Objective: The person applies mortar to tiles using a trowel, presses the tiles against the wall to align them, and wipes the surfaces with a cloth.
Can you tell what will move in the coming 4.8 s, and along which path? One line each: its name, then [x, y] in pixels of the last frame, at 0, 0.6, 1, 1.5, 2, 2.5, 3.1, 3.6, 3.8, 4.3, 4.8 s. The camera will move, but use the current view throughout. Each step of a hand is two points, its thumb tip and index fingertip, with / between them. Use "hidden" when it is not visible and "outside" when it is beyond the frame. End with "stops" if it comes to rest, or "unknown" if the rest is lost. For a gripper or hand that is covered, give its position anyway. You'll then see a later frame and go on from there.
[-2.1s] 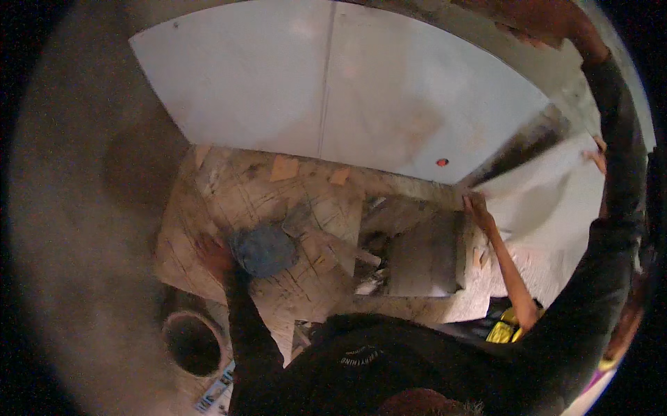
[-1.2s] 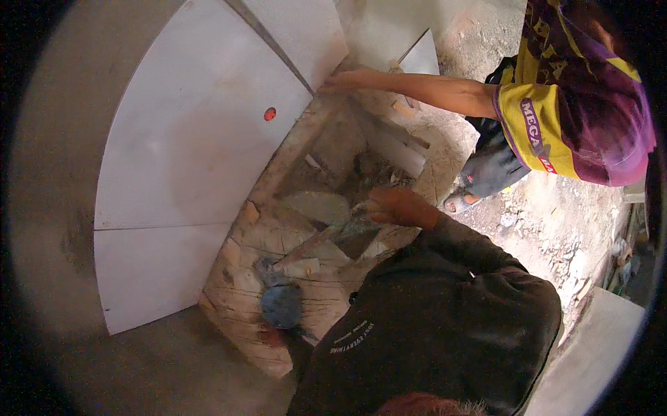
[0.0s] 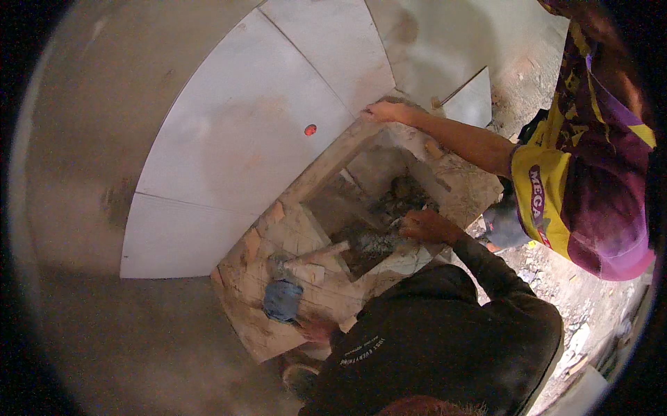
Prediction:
pointed trowel with wooden handle: [373, 240] [369, 210] [366, 212] [363, 210] [371, 202] [372, 198] [364, 207] [365, 205] [369, 206] [393, 179] [391, 192]
left hand: [309, 315]/[296, 317] [308, 307]/[295, 311] [324, 309]/[308, 309] [358, 301]/[333, 294] [359, 293]/[337, 287] [355, 279]/[330, 283] [357, 283]/[334, 288] [369, 286]/[343, 286] [374, 296]/[347, 297] [359, 316]/[338, 312] [351, 329]/[331, 322]
right hand: [403, 235]/[406, 220] [401, 236]/[395, 223] [389, 233]/[391, 220] [382, 232]/[386, 218] [384, 230]/[389, 219] [392, 224]/[395, 221] [391, 227]/[396, 224] [394, 224]/[397, 217] [403, 223]/[410, 217] [432, 198]/[431, 185] [427, 221]/[424, 212]

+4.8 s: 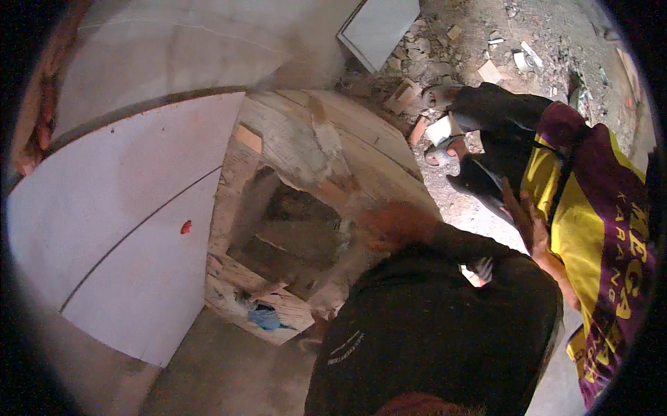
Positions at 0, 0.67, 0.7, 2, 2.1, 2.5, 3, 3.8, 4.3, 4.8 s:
pointed trowel with wooden handle: [311, 213] [296, 234] [298, 232] [316, 222] [312, 222] [315, 234] [322, 224] [323, 217] [304, 230] [275, 292]
left hand: [330, 311]/[312, 308] [335, 320]/[316, 317] [335, 320]/[316, 317] [337, 304]/[314, 308] [335, 303]/[313, 307] [335, 293]/[315, 298] [338, 296]/[320, 301] [338, 294]/[319, 298] [330, 303]/[314, 306] [312, 337]/[310, 332]
right hand: [365, 245]/[359, 224] [363, 265]/[357, 247] [364, 266]/[357, 247] [366, 238]/[355, 214] [364, 238]/[352, 214] [361, 251]/[361, 231] [361, 241]/[358, 222] [361, 228]/[365, 211] [352, 245]/[354, 229] [303, 300]/[304, 292]

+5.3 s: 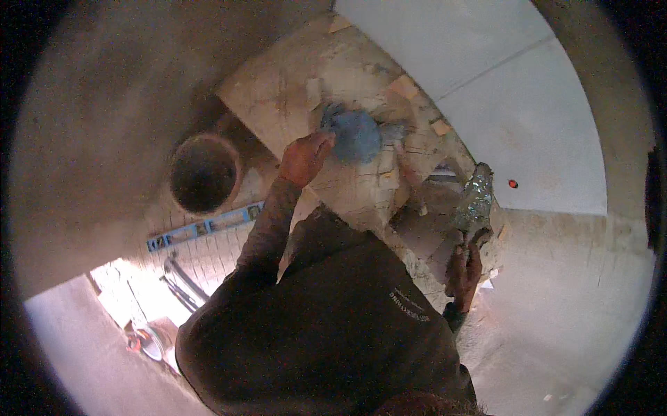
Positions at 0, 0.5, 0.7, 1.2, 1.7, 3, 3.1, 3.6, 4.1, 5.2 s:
pointed trowel with wooden handle: [474, 206] [412, 169] [382, 150] [309, 185] [251, 184] [177, 375] [173, 376] [182, 370] [206, 359] [214, 363]
left hand: [326, 145]/[326, 138] [193, 218]/[187, 217] [210, 222]/[208, 216] [284, 288]/[280, 288] [322, 315]/[320, 313] [240, 388]/[242, 381] [216, 386]/[217, 379] [192, 375]/[195, 373] [217, 369]/[215, 369] [220, 372]/[219, 373]
right hand: [460, 247]/[463, 236] [431, 201]/[439, 185] [408, 193]/[415, 176] [348, 212]/[347, 197] [285, 200]/[285, 195] [197, 379]/[195, 372] [192, 381]/[191, 375] [167, 363]/[169, 360] [158, 334]/[161, 332] [148, 328]/[148, 323]

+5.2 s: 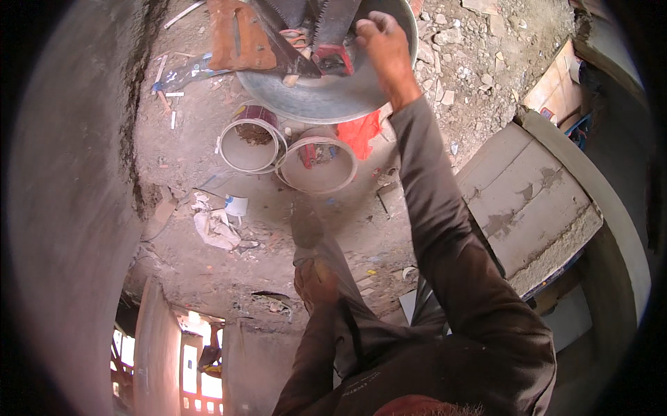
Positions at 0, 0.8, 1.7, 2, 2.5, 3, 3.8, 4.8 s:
pointed trowel with wooden handle: [306, 229] [314, 225] [311, 223] [313, 217] [302, 227] [302, 231] [234, 254] [559, 338]
hand saw with red handle: [333, 29] [284, 2] [378, 32] [360, 12] [360, 12] [360, 12] [360, 12] hidden
left hand: [333, 275]/[312, 263] [338, 276]/[317, 260] [339, 274]/[317, 261] [339, 274]/[318, 256] [334, 281]/[311, 265] [333, 282]/[310, 266] [283, 317]/[278, 293] [534, 353]/[534, 346]
right hand: [357, 22]/[362, 18] [308, 43]/[315, 38] [369, 40]/[373, 60] [314, 10]/[318, 11] [308, 28]/[315, 25] [298, 13]/[310, 11] [489, 376]/[496, 342] [522, 355]/[526, 348]

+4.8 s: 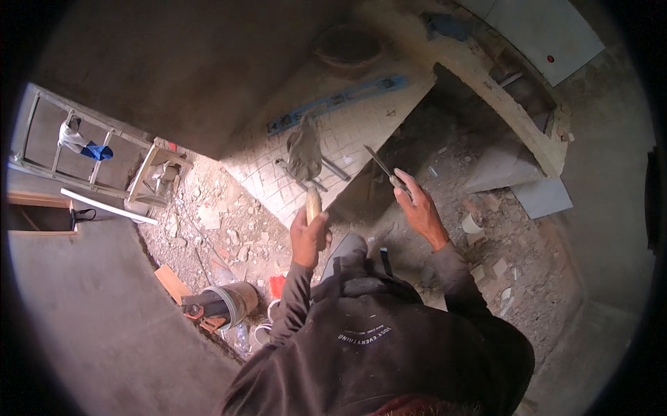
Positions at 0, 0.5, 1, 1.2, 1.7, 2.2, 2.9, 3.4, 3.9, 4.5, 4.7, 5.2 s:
pointed trowel with wooden handle: [305, 156] [392, 29] [398, 41] [369, 72] [316, 45] [328, 39] [314, 47] [317, 56] [328, 70] [397, 26] stops
putty knife with dark handle: [385, 168] [394, 73] [371, 34] [355, 41] [359, 47] [368, 57] [364, 38] outside outside outside outside outside
left hand: [323, 214]/[321, 212] [395, 98]/[390, 102] [407, 90]/[402, 94] [399, 111]/[395, 117] [348, 75]/[337, 80] [366, 72]/[350, 76] [351, 80]/[335, 81] [331, 91]/[316, 91] [330, 89]/[313, 86] [426, 11]/[419, 9] [442, 5]/[438, 4] [436, 9]/[432, 8]
right hand: [397, 190]/[397, 173] [413, 97]/[410, 84] [388, 42]/[383, 37] [372, 42]/[366, 42] [366, 41]/[365, 40] [373, 53]/[369, 54] [384, 36]/[378, 43] outside outside outside outside outside

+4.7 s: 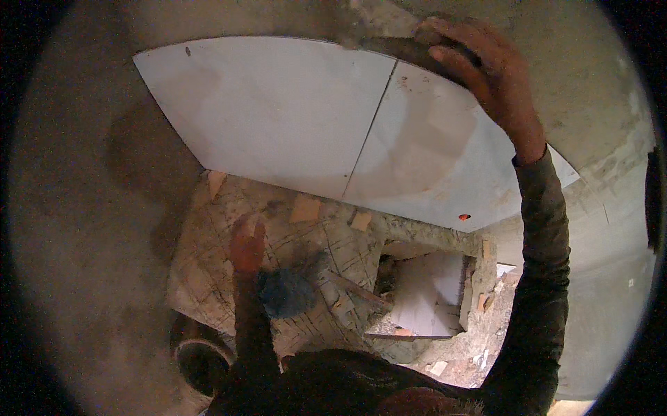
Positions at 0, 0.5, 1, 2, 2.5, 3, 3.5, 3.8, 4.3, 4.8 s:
putty knife with dark handle: [399, 23] [420, 31] [467, 28] [444, 104] [428, 5] [408, 10] [378, 4] [481, 15] [414, 111] [402, 44]
left hand: [258, 226]/[253, 217] [252, 237]/[249, 230] [265, 235]/[259, 228] [257, 235]/[241, 225] stops
right hand: [444, 57]/[436, 25] [468, 72]/[456, 40] [497, 82]/[494, 49] [488, 148]/[467, 130] [481, 30]/[465, 6] outside outside [501, 19]/outside [426, 153]/[433, 138] [443, 65]/[443, 64]

